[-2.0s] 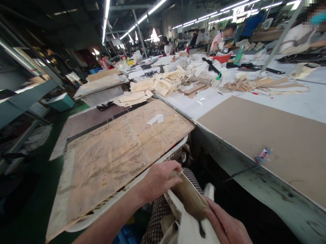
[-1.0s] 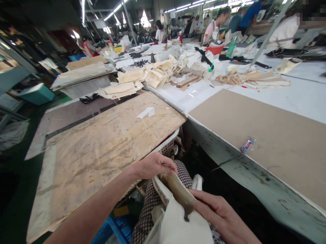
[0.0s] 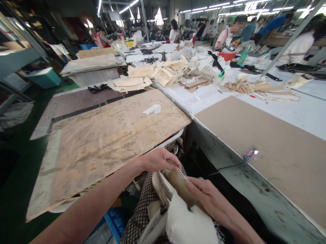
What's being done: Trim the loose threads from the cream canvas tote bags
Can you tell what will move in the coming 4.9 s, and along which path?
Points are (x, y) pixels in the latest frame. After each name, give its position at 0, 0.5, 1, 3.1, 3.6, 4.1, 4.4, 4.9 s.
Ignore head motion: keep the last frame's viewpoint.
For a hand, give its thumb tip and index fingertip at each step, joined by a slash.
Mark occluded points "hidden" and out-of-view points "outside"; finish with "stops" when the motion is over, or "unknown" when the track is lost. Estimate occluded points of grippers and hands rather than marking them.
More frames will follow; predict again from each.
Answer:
cream canvas tote bag: (180, 211) (179, 206) (171, 205) (162, 206) (157, 199) (161, 189) (165, 176) (163, 165)
left hand: (180, 172)/(181, 173) (177, 170)/(179, 171) (167, 179)/(170, 176) (151, 181)/(152, 188) (149, 174)/(151, 183) (157, 179)/(163, 161) (159, 169)/(170, 164) (158, 161)/(167, 161)
right hand: (185, 181)/(179, 190) (192, 194)/(183, 191) (179, 188)/(171, 186) unknown

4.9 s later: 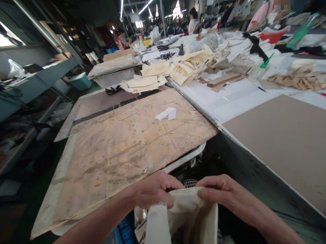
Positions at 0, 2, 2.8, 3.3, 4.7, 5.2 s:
cream canvas tote bag: (178, 218) hidden hidden hidden outside outside

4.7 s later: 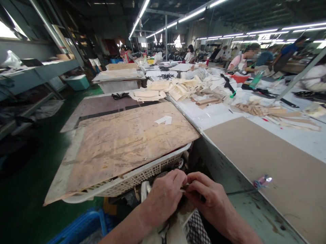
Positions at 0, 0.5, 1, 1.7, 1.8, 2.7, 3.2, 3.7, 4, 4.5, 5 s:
cream canvas tote bag: (172, 222) (173, 225) (172, 222) (174, 217) (173, 217) (176, 216) (176, 219) (176, 217) (173, 216) (173, 222) (176, 225)
left hand: (178, 191)/(186, 189) (183, 184)/(187, 191) (186, 184)/(187, 185) (187, 181)/(191, 188) (186, 181)/(190, 188) (189, 187)/(193, 189) (191, 185)/(194, 189) (191, 184)/(195, 190) (187, 180)/(190, 190) (192, 185)/(189, 195) (192, 197)/(196, 184)
right hand: (190, 192)/(188, 197) (193, 191)/(194, 199) (195, 189)/(190, 186) (197, 188)/(193, 189) (196, 189)/(192, 190) (199, 190)/(194, 188) (201, 192)/(196, 188) (199, 186)/(195, 188) (196, 193)/(194, 197) (198, 192)/(195, 195) (197, 193)/(193, 192)

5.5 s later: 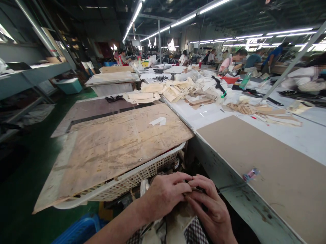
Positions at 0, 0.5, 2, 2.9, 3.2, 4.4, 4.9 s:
cream canvas tote bag: (171, 225) (172, 224) (166, 219) (176, 221) (176, 218) (181, 200) (182, 202)
left hand: (187, 193)/(192, 193) (190, 190)/(191, 194) (179, 182)/(185, 188) (192, 188)/(192, 193) (192, 186)/(194, 192) (190, 173)/(192, 179) (190, 174)/(191, 181)
right hand: (192, 196)/(187, 198) (189, 197)/(190, 192) (188, 196)/(184, 199) (193, 193)/(191, 194) (197, 192)/(193, 193) (197, 178)/(194, 180) (197, 179)/(201, 184)

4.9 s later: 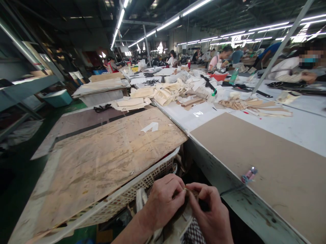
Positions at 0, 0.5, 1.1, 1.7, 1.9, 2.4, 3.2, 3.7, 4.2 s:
cream canvas tote bag: (174, 228) (177, 223) (166, 236) (170, 238) (173, 233) outside (159, 243) (161, 236) outside
left hand: (182, 189)/(183, 199) (181, 187)/(180, 187) (179, 196)/(178, 191) (169, 208)/(171, 208) (170, 201)/(174, 206) (151, 228)/(149, 220) (143, 224)/(147, 227) (155, 217)/(160, 224) (151, 223)/(158, 231)
right hand: (191, 194)/(195, 200) (207, 185)/(201, 179) (184, 197)/(176, 189) (183, 192)/(179, 195) (183, 192)/(180, 194) (187, 189)/(181, 188) (182, 188)/(177, 187) (183, 186)/(180, 184) (182, 189)/(177, 187)

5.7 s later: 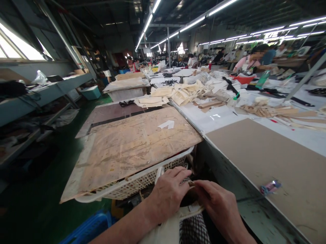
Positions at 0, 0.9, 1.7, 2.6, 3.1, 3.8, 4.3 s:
cream canvas tote bag: (173, 221) (162, 223) (158, 210) (180, 204) (171, 210) (172, 206) (171, 206)
left hand: (188, 189)/(191, 189) (178, 198)/(171, 197) (165, 193)/(164, 189) (161, 189)/(153, 187) (170, 200)/(170, 185) (172, 187)/(174, 186) (175, 185)/(184, 183)
right hand: (200, 188)/(193, 185) (194, 190)/(189, 188) (192, 188)/(188, 188) (206, 184)/(202, 184) (203, 188)/(198, 186) (202, 183)/(198, 181) (203, 183)/(196, 183)

